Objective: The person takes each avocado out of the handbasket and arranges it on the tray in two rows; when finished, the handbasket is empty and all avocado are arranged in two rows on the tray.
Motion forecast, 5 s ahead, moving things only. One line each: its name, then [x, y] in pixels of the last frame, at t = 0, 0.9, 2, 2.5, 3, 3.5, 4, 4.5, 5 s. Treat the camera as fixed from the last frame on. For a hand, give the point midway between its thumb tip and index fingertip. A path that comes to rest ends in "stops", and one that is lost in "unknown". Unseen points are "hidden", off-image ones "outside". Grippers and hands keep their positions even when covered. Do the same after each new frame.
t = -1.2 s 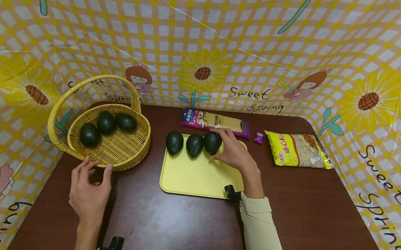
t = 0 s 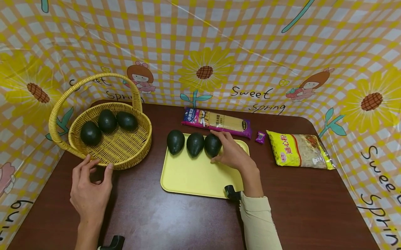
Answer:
right hand: [221, 145] [221, 145] [205, 140] [188, 137] [175, 137] [162, 136] [154, 133] [148, 127] [143, 126]

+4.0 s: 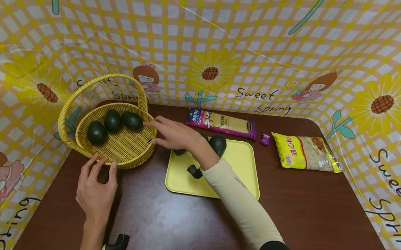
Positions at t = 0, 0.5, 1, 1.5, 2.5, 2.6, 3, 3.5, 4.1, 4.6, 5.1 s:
dark green avocado: [133, 121] [133, 121] [133, 121] [133, 121] [130, 126] [130, 127] [131, 128] [132, 129] [132, 128] [134, 124] [138, 125]
right hand: [159, 133] [153, 127] [149, 126] [143, 123] [139, 126] [138, 127] [140, 130] [140, 131] [142, 131] [143, 128] [144, 128]

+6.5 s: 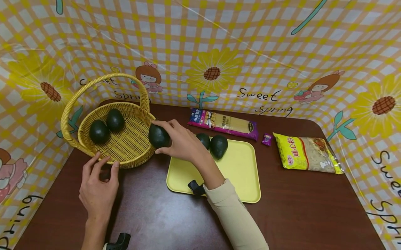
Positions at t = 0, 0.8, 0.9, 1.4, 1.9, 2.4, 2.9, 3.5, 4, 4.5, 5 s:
dark green avocado: [159, 136] [166, 145] [167, 146] [171, 150] [173, 154] [175, 157] [175, 162] [177, 167] [177, 169] [178, 169] [181, 169]
right hand: [165, 137] [174, 146] [175, 147] [178, 151] [179, 156] [181, 159] [182, 163] [183, 168] [184, 171] [185, 170] [187, 170]

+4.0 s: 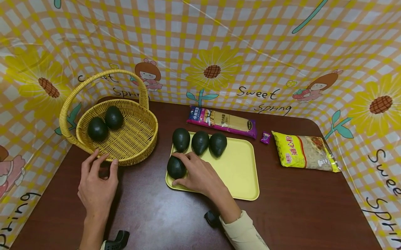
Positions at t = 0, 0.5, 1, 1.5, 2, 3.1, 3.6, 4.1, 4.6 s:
right hand: [183, 169] [184, 168] [186, 168] [188, 168] [186, 165] [158, 144] [144, 136] [141, 130] [136, 124]

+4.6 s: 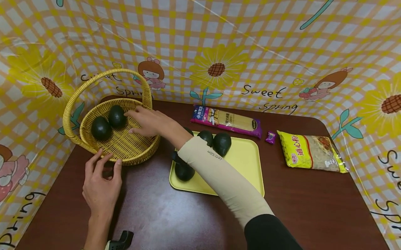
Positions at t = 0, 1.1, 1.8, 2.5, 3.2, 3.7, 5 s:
dark green avocado: [117, 117] [117, 117] [121, 125] [125, 127] [131, 126] [136, 124] [151, 127]
right hand: [139, 123] [130, 119] [129, 126] [134, 128] [140, 128] [145, 127] [157, 129]

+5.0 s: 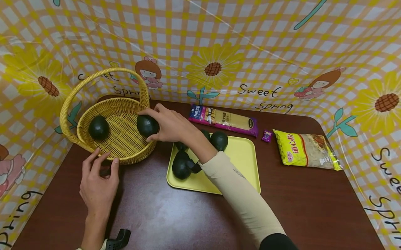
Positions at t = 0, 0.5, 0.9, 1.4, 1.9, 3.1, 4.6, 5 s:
dark green avocado: [148, 126] [154, 130] [160, 136] [166, 140] [174, 144] [194, 155] [200, 167] [199, 168]
right hand: [154, 128] [161, 132] [166, 136] [172, 142] [181, 146] [202, 156] [208, 170] [206, 171]

